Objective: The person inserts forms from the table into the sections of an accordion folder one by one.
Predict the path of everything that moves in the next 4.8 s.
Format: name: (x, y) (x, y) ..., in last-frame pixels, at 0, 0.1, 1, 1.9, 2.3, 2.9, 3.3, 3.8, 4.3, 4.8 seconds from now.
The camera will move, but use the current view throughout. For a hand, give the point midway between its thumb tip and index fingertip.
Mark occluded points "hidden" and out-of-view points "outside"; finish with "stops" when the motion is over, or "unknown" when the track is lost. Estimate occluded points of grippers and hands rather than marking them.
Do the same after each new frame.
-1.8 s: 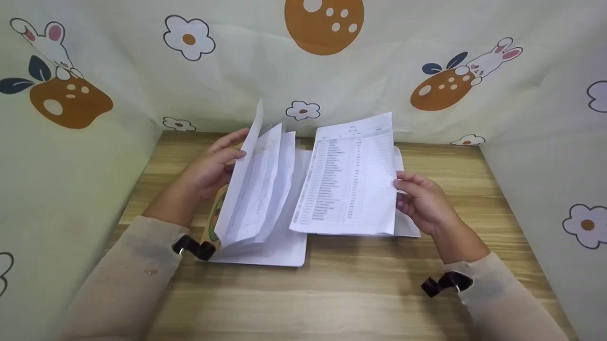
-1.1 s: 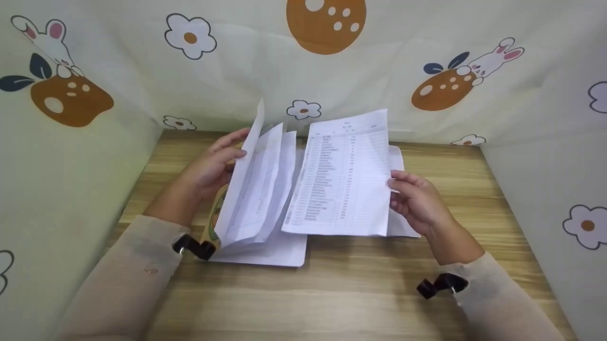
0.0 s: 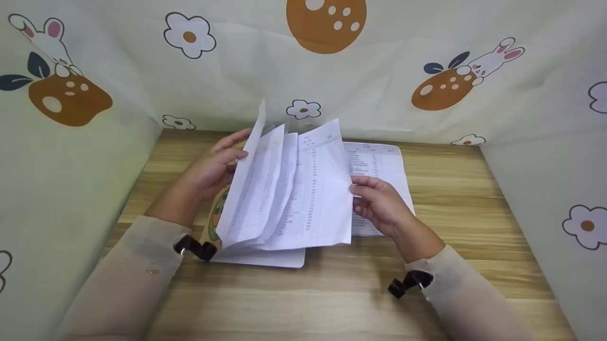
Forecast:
printed paper form: (311, 188) (305, 189) (294, 199) stops
printed paper form: (374, 175) (374, 175) (374, 175) (374, 175) (374, 175) (374, 175) (374, 175) (376, 189) stops
right hand: (344, 188) (339, 189) (301, 196) (321, 193) (358, 186) (392, 177) (398, 175) (394, 178) (393, 181) (404, 178)

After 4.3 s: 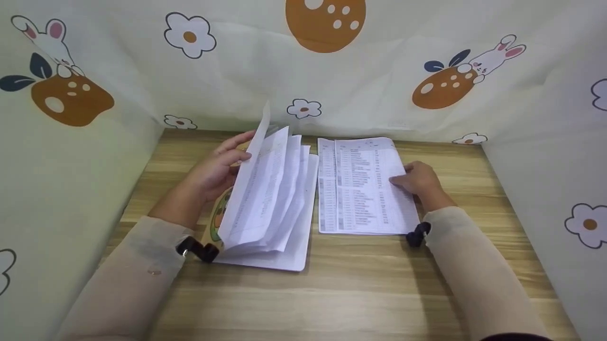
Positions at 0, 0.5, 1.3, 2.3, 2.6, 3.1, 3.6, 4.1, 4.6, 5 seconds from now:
printed paper form: (371, 185) (374, 187) (383, 180) (358, 185) (347, 191) (334, 196) (328, 197) (325, 191) (312, 197) (306, 200)
right hand: (394, 180) (405, 177) (415, 178) (395, 180) (386, 184) (373, 187) (363, 186) (359, 180) (339, 185) (320, 188)

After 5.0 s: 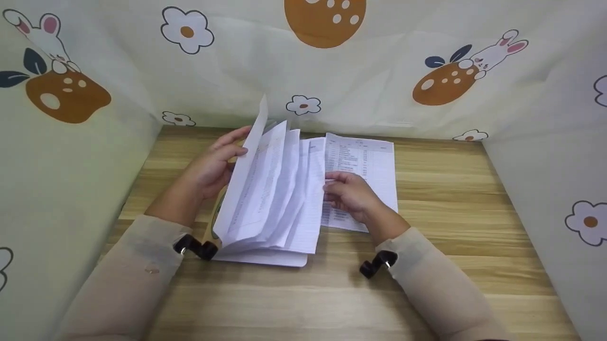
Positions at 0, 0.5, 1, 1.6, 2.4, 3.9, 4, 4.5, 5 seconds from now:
right hand: (319, 185) (305, 188) (303, 188) (349, 172) (381, 174) (380, 180) (380, 180) (380, 181) (390, 178)

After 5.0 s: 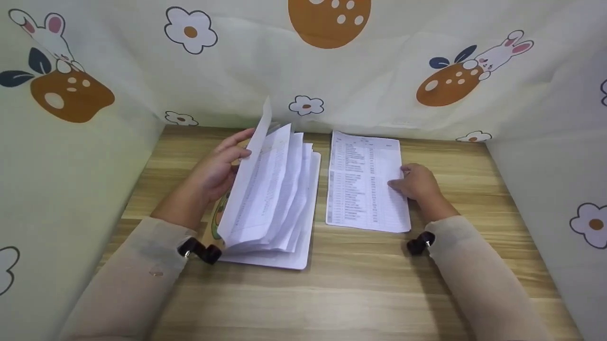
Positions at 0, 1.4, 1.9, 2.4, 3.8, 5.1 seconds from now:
printed paper form: (367, 180) (363, 176) (353, 190) (339, 197) (326, 197) (315, 198)
right hand: (392, 179) (398, 179) (387, 191) (374, 198) (358, 199) (318, 191)

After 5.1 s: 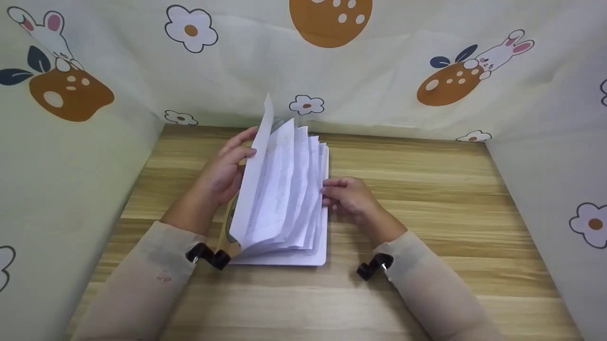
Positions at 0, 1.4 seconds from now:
accordion folder with cartoon cover: (276, 198) (294, 196)
left hand: (255, 142) (291, 156)
right hand: (318, 190) (351, 170)

